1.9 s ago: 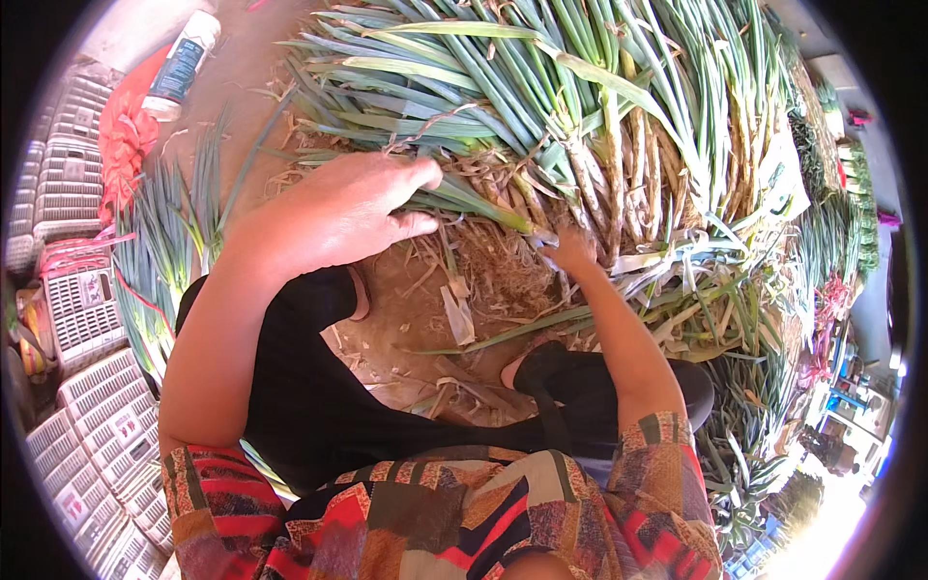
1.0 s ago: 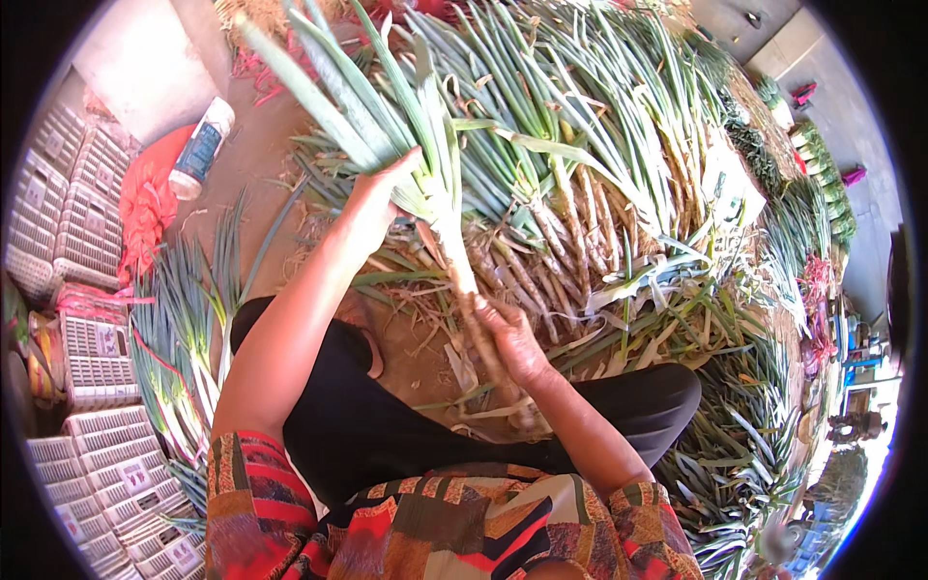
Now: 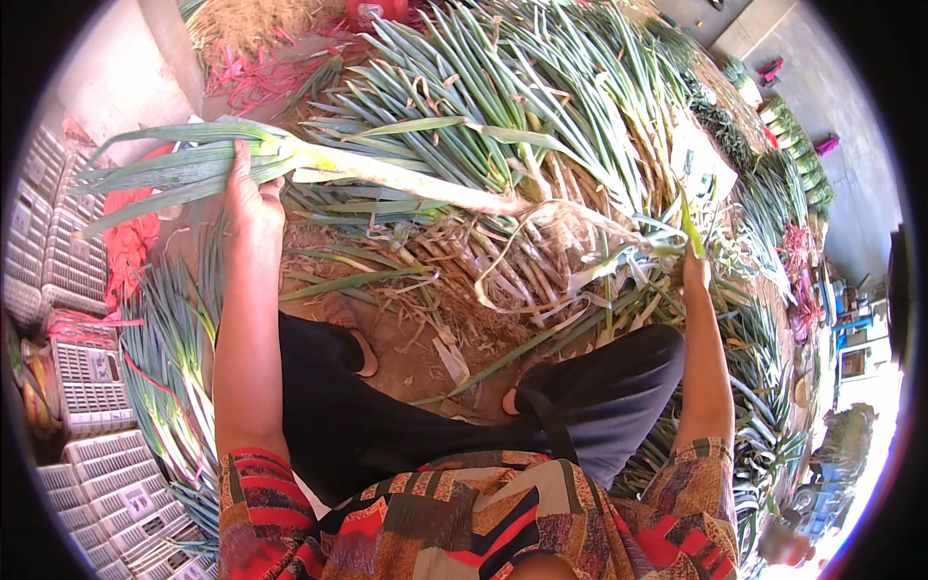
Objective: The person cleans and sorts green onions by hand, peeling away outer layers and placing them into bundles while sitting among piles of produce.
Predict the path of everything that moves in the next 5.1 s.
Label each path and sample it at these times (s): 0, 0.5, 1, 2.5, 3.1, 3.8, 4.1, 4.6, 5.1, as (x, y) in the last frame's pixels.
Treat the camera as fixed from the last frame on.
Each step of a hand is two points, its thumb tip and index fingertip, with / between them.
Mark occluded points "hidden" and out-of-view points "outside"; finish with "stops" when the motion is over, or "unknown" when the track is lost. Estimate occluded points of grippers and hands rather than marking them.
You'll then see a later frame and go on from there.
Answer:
green onion: (341, 164) (401, 166) (391, 201) (395, 187) (408, 191) (346, 174) (340, 176) (289, 174) (340, 180)
left hand: (239, 138)/(242, 139) (347, 126)/(366, 129) (374, 143)/(387, 142) (356, 113)/(389, 114) (393, 120)/(417, 129) (267, 117)/(288, 127) (226, 140)/(247, 143) (188, 148)/(218, 140) (263, 143)/(279, 147)
right hand: (687, 240)/(677, 256) (454, 236)/(439, 242) (424, 215)/(408, 225) (479, 206)/(479, 216) (408, 229)/(423, 220) (531, 282)/(531, 280) (638, 279)/(639, 270) (650, 274)/(662, 261) (468, 222)/(439, 223)

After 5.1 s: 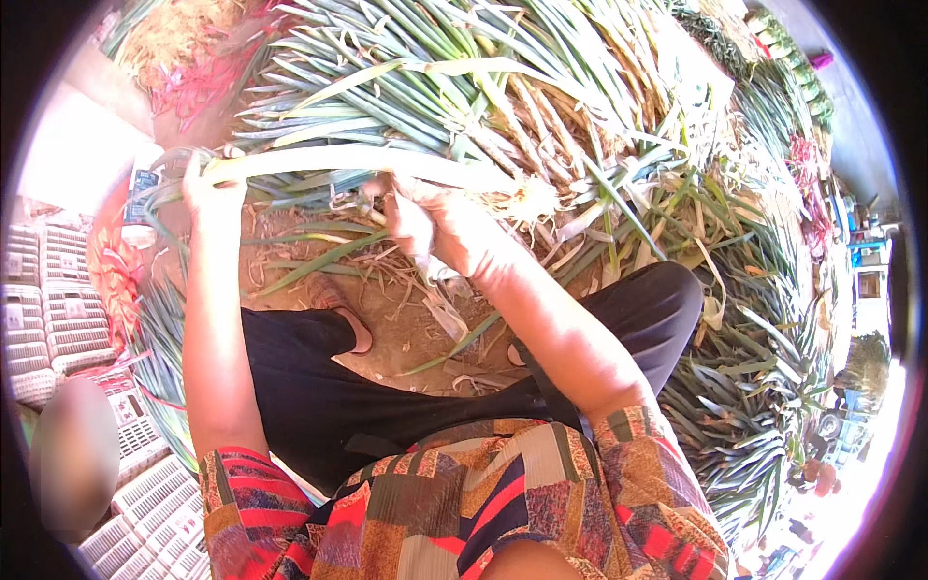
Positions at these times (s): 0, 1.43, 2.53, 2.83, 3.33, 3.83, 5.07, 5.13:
green onion: (283, 161) (192, 216) (205, 276) (214, 286) (229, 260) (269, 211) (329, 227) (336, 236)
green onion: hidden (445, 206) (373, 242) (401, 217) (383, 100) (380, 168) (346, 211) (349, 213)
left hand: (194, 152)/(209, 151) (155, 150)/(170, 152) (171, 224)/(178, 224) (175, 236)/(182, 243) (205, 206)/(212, 211) (256, 154)/(256, 162) (312, 138)/(316, 138) (323, 145)/(329, 144)
right hand: (402, 185)/(375, 191) (455, 227)/(464, 209) (423, 276)/(426, 285) (796, 265)/(721, 232) (498, 277)/(499, 232) (465, 312)/(475, 270) (331, 196)/(338, 190) (336, 212)/(333, 207)

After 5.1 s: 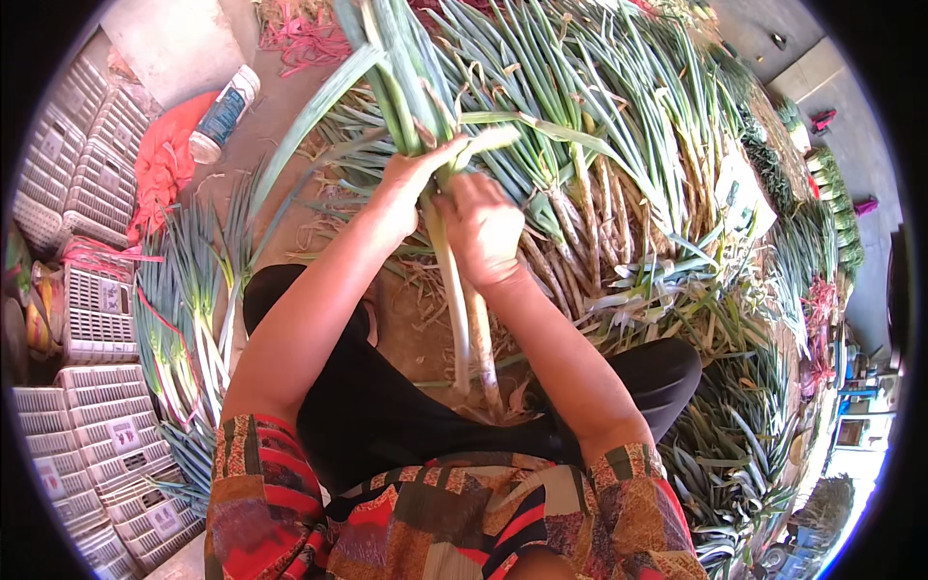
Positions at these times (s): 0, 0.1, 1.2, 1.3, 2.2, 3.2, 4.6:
green onion: (432, 217) (434, 227) (378, 164) (372, 168) (362, 150) (434, 186) (401, 165)
green onion: (455, 210) (457, 213) (409, 203) (410, 197) (384, 152) (452, 188) (438, 155)
left hand: (456, 138)/(451, 140) (461, 148)/(459, 150) (383, 106)/(378, 104) (366, 110)/(364, 109) (307, 94)/(306, 95) (413, 107)/(423, 99) (380, 112)/(384, 113)
right hand: (450, 192)/(459, 189) (448, 206)/(451, 201) (473, 318)/(477, 308) (505, 265)/(505, 262) (649, 246)/(653, 239) (463, 195)/(441, 213) (632, 215)/(623, 220)

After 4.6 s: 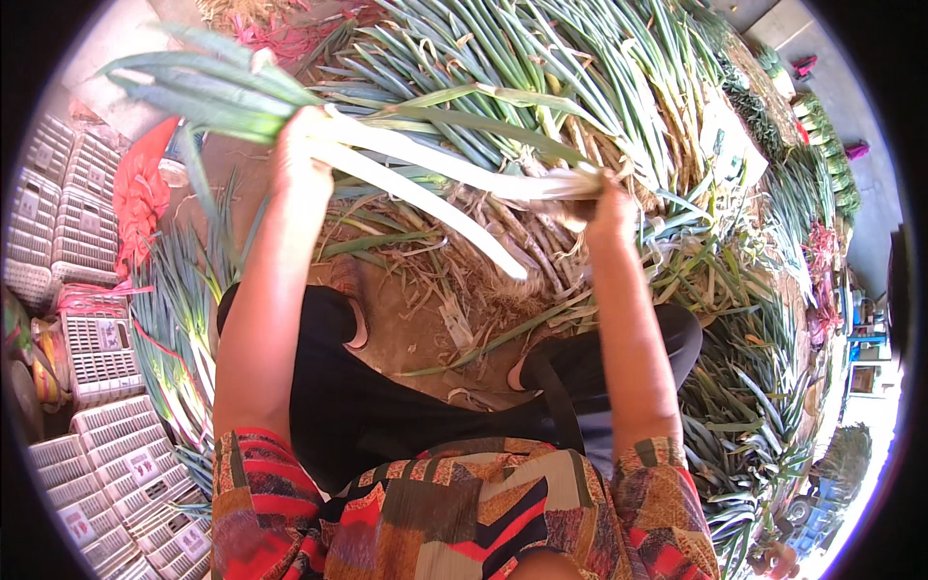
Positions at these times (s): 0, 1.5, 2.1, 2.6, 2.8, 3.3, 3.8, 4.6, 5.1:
green onion: (348, 159) (347, 168) (311, 168) (276, 178) (272, 160) (318, 180) (332, 187) (544, 198) (455, 199)
green onion: (384, 142) (376, 168) (357, 122) (299, 129) (287, 114) (353, 168) (369, 179) (562, 207) (486, 209)
long onion leaf: hidden hidden (490, 215) (703, 241) (632, 217) (602, 239) stops
left hand: (317, 110)/(323, 110) (327, 114)/(343, 109) (271, 104)/(290, 99) (192, 141)/(198, 142) (186, 142)/(187, 149) (287, 115)/(303, 110) (310, 119)/(326, 109) (488, 343)/(484, 352) (418, 422)/(437, 394)
right hand: (607, 173)/(599, 180) (383, 155)/(377, 160) (650, 167)/(644, 168) (752, 264)/(747, 268) (692, 245)/(700, 249) (413, 204)/(411, 217) (421, 217)/(402, 241) (538, 171)/(531, 174) (452, 146)/(447, 148)

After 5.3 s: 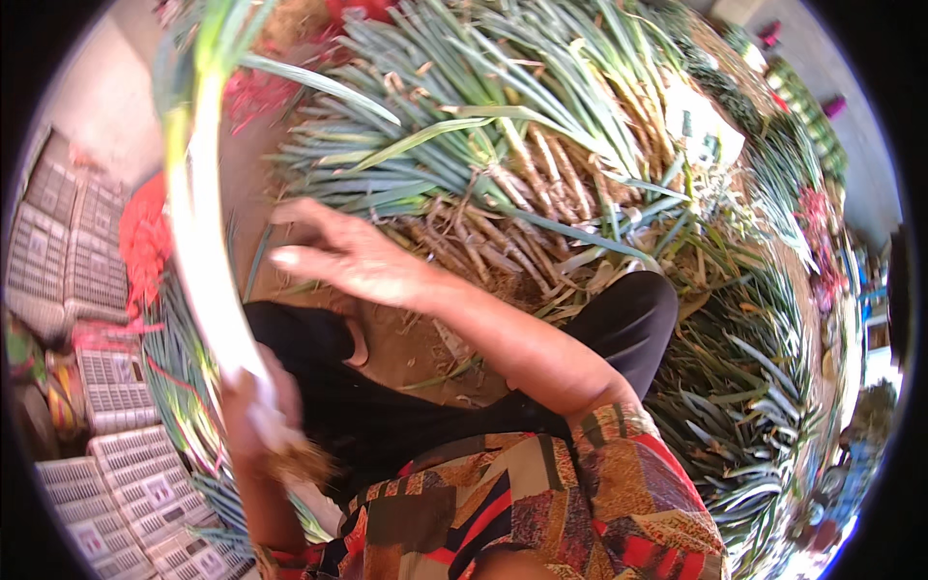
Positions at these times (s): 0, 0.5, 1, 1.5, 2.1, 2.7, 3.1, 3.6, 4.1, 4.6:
green onion: hidden hidden (417, 237) (372, 287) (363, 234) (372, 223) (355, 243) (355, 259) (300, 225) (349, 252)
left hand: (249, 376)/(272, 371) (227, 408)/(219, 409) (373, 322)/(377, 296) (370, 299)/(368, 275) (350, 227)/(336, 251) (364, 246)/(374, 275) (322, 207)/(331, 208) (303, 204)/(313, 194) (208, 228)/(230, 211) (277, 192)/(313, 178)
right hand: (290, 252)/(288, 237) (521, 216)/(522, 219) (433, 265)/(447, 242) (383, 327)/(387, 315) (399, 295)/(414, 260) (407, 270)/(414, 259) (400, 315)/(408, 288) (370, 240)/(366, 250) (671, 194)/(675, 206) (353, 225)/(350, 241)

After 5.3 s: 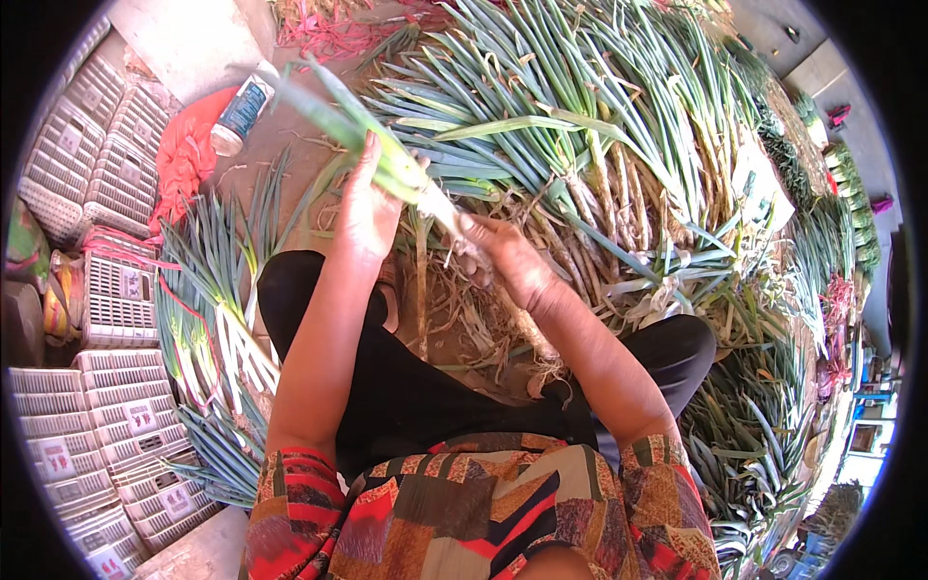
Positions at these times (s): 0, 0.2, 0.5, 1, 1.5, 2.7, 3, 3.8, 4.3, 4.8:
green onion: (432, 200) (441, 217) (435, 227) (408, 167) (351, 154) (446, 228) (448, 202) (461, 213) (475, 221) (465, 223)
left hand: (365, 137)/(393, 135) (399, 149)/(411, 142) (389, 147)/(397, 140) (312, 145)/(324, 144) (266, 161)/(283, 159) (442, 169)/(439, 177) (432, 159)/(432, 163) (444, 170)/(448, 180) stops
right hand: (472, 217)/(453, 242) (476, 219)/(448, 248) (450, 202)/(438, 212) (688, 209)/(685, 217) (729, 234)/(718, 233) (457, 187)/(433, 204) (488, 246)/(494, 263) (468, 240)/(490, 232) (471, 239)/(493, 218) (463, 246)/(491, 230)

